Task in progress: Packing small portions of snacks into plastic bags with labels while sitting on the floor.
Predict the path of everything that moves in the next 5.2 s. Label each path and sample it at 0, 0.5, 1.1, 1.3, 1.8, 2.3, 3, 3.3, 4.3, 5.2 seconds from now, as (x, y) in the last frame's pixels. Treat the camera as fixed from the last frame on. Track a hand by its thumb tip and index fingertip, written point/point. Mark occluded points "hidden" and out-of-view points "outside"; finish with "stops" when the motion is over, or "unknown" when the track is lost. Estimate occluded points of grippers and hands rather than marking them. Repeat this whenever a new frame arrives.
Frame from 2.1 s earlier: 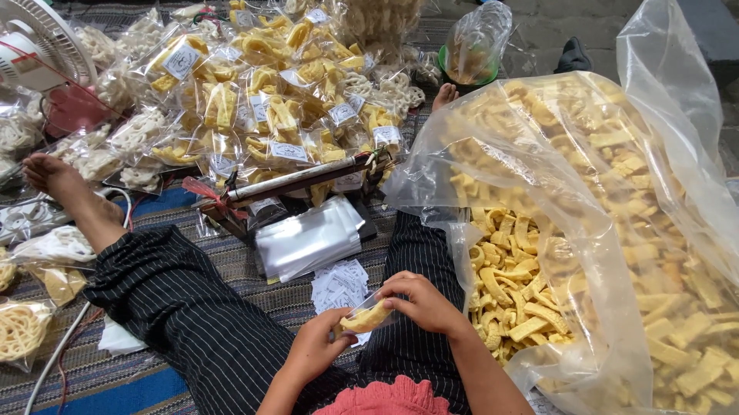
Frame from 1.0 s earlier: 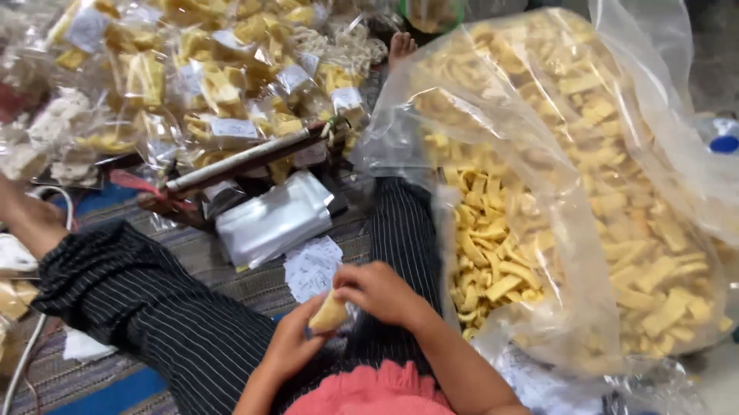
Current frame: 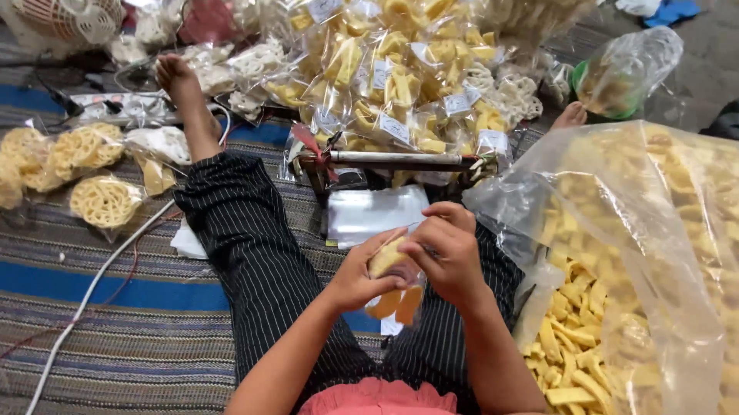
small clear bag of yellow snacks with label: (394, 277) (402, 260) (398, 256) (404, 261) (406, 266) (402, 272) (407, 275) (402, 278) (399, 284) (391, 276)
left hand: (410, 287)/(405, 228) (387, 267)/(396, 253) (396, 289)/(396, 228) (395, 273)/(397, 260) (385, 272)/(390, 268) (411, 320)/(399, 245) (397, 284)/(400, 272) (389, 280)/(392, 274) (387, 282)/(391, 277) (384, 283)/(389, 282)
right hand: (403, 250)/(414, 249) (421, 264)/(419, 256) (442, 246)/(438, 243) (425, 262)/(423, 257) (428, 262)/(427, 257) (431, 266)/(428, 264) (425, 269)/(422, 270) (423, 279)/(418, 278) (415, 284)/(409, 281) outside

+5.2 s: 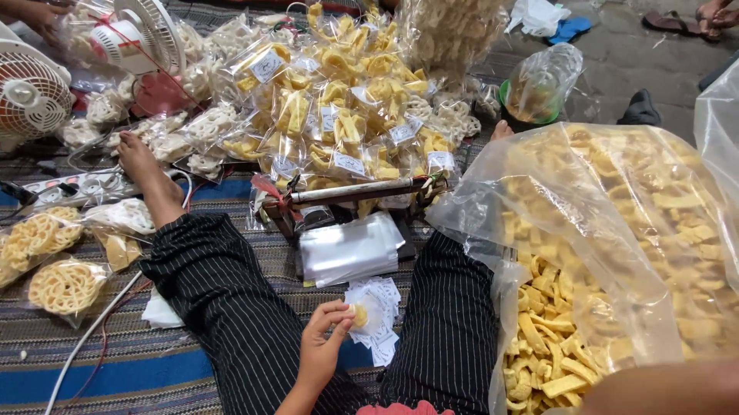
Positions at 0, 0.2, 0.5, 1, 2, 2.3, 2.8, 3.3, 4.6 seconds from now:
small clear bag of yellow snacks with label: (357, 316) (355, 335) (363, 340) (357, 336) (351, 336) (347, 352) (351, 349) (353, 331) (355, 285)
left hand: (352, 324)/(357, 322) (350, 336)/(357, 336) (356, 340)/(361, 338) (348, 334)/(356, 330) (280, 320)/(255, 296) (252, 286)/(223, 271) (246, 279)/(216, 266) (281, 306)/(261, 286) (332, 270)/(337, 267)
right hand: outside (433, 393)/(419, 390) (390, 362)/(384, 335) (371, 337)/(370, 333) (369, 335)/(365, 335) (365, 356)/(362, 357) (366, 346)/(365, 348) (367, 337)/(362, 331) (384, 262)/(375, 267)

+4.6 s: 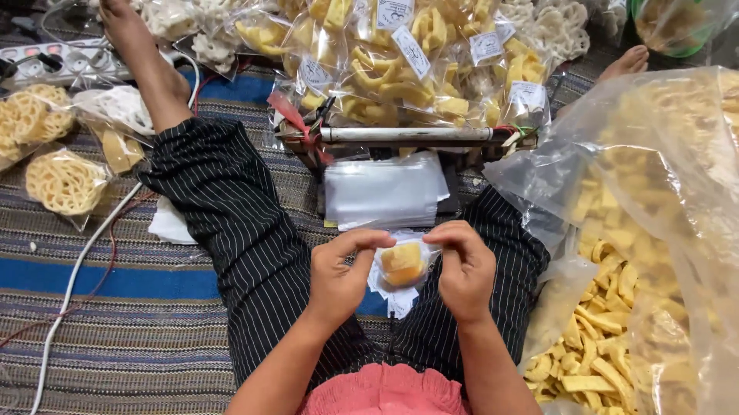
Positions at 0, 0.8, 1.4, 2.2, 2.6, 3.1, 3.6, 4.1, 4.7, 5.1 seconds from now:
small clear bag of yellow snacks with label: (403, 262) (401, 214) (403, 191) (423, 222) (295, 292) outside hidden hidden hidden hidden
small clear plastic bag: hidden hidden hidden hidden hidden hidden hidden (380, 177) (396, 275) (382, 253)
left hand: (377, 240)/(385, 239) (381, 185)/(378, 185) (371, 157)/(369, 160) (414, 209)/(409, 220) (275, 281)/(277, 292) (297, 286)/(267, 253) (280, 267)/(253, 248) (396, 197)/(385, 178) (406, 315)/(391, 299) (356, 257)/(368, 235)
right hand: (442, 236)/(431, 241) (434, 179)/(431, 188) (437, 152)/(437, 157) (418, 214)/(429, 207) (452, 289)/(462, 273) outside (336, 303)/(327, 282) (398, 337)/(388, 306) (432, 285)/(431, 254) (406, 261)/(407, 244)

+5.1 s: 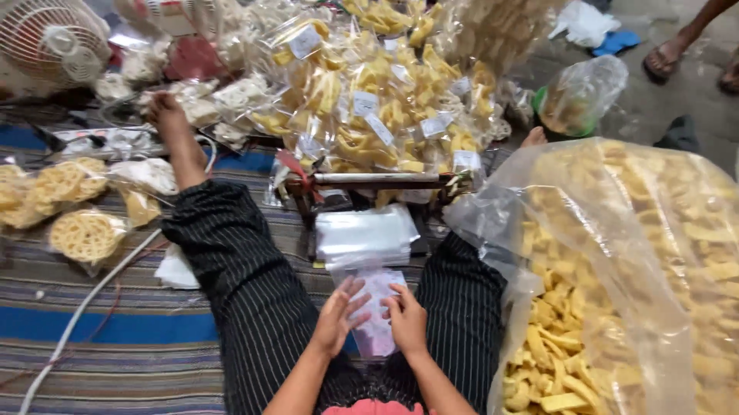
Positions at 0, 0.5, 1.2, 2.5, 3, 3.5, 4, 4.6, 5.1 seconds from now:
small clear plastic bag: (369, 302) (353, 305) (330, 303) (412, 325) (401, 300) hidden hidden hidden hidden
left hand: (345, 294)/(356, 280) (352, 304)/(360, 306) (317, 291)/(337, 286) (411, 324)/(409, 306) (421, 324)/(423, 323) (385, 317)/(389, 309) (363, 326)/(364, 324) (349, 329)/(350, 325) (366, 325)/(366, 320)
right hand: (391, 302)/(391, 286) (372, 311)/(378, 300) (408, 288)/(400, 289) (434, 328)/(427, 316) (559, 298)/(548, 295) (579, 233)/(619, 220) (533, 242)/(553, 236) (561, 232)/(558, 251) (564, 297)/(580, 272)

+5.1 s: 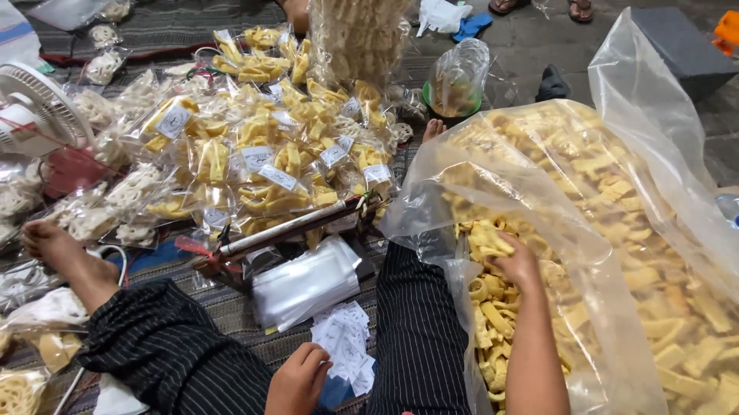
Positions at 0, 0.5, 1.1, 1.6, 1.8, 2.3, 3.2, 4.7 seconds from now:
small clear plastic bag: hidden (340, 349) (345, 337) (335, 291) (340, 293) (334, 291) (257, 331) (348, 316)
handful of yellow snack strips: (490, 242) (514, 261) (378, 328) (361, 283) (359, 275) (342, 280) (256, 336) (345, 319)
left hand: (327, 366)/(326, 362) (343, 359)/(341, 352) (348, 346)/(346, 340) (341, 289)/(338, 294) (345, 291)/(344, 291) (335, 311)/(333, 312) (258, 334)/(256, 333) (353, 348)/(342, 297)
right hand: (497, 259)/(502, 231) (504, 277)/(517, 248) (398, 347)/(375, 315) (385, 301)/(362, 282) (373, 293)/(349, 267) (348, 283)/(332, 273) (309, 368)/(306, 369) (383, 303)/(370, 289)

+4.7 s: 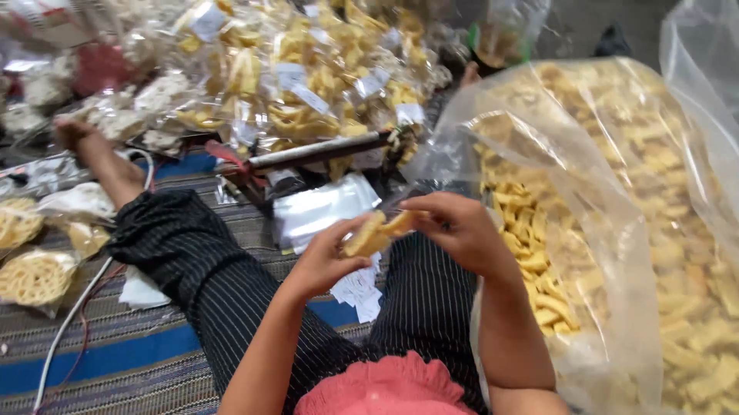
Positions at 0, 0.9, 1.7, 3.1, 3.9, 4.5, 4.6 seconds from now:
small clear plastic bag: (375, 233) (365, 317) (360, 308) (331, 242) (281, 263) (293, 265) (292, 265)
handful of yellow snack strips: (372, 235) (364, 322) (359, 311) (331, 244) (284, 264) (293, 268) (292, 268)
left hand: (373, 266)/(369, 219) (351, 352)/(362, 315) (358, 342)/(362, 297) (309, 253)/(308, 210) (296, 264)/(271, 251) (312, 274)/(278, 255) (313, 274)/(278, 256)
right hand: (413, 223)/(403, 207) (379, 291)/(374, 293) (377, 291)/(372, 282) (505, 202)/(506, 195) (365, 288)/(366, 287) (358, 301)/(350, 281) (358, 308)/(349, 281)

